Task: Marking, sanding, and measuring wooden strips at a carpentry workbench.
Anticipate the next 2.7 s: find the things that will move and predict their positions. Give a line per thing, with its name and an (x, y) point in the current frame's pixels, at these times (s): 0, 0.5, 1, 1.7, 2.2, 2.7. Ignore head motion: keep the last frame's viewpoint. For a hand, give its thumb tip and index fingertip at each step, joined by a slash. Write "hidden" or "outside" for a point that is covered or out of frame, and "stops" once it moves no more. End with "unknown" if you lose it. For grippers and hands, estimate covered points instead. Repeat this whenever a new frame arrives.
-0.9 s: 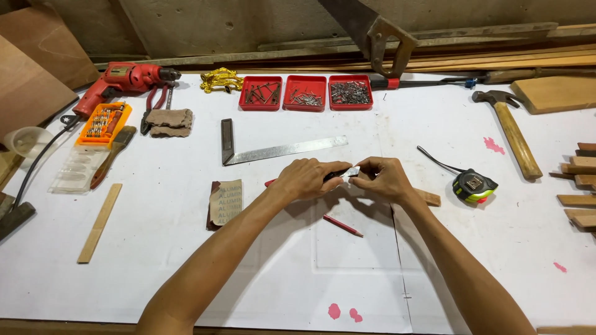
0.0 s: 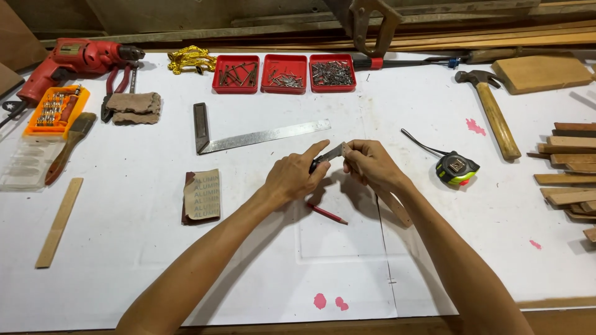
black-handled knife: (326, 157) (329, 160) (332, 158) (335, 157) (340, 150) (347, 162)
left hand: (327, 163)/(326, 141) (330, 168)/(335, 145) (334, 168)/(335, 146) (338, 167)/(335, 142) (340, 163)/(339, 138) (345, 173)/(337, 138)
right hand: (344, 149)/(342, 161) (337, 162)/(336, 161) (337, 160)/(337, 157) (341, 160)/(342, 152) (342, 154)/(346, 150) (345, 162)/(346, 147)

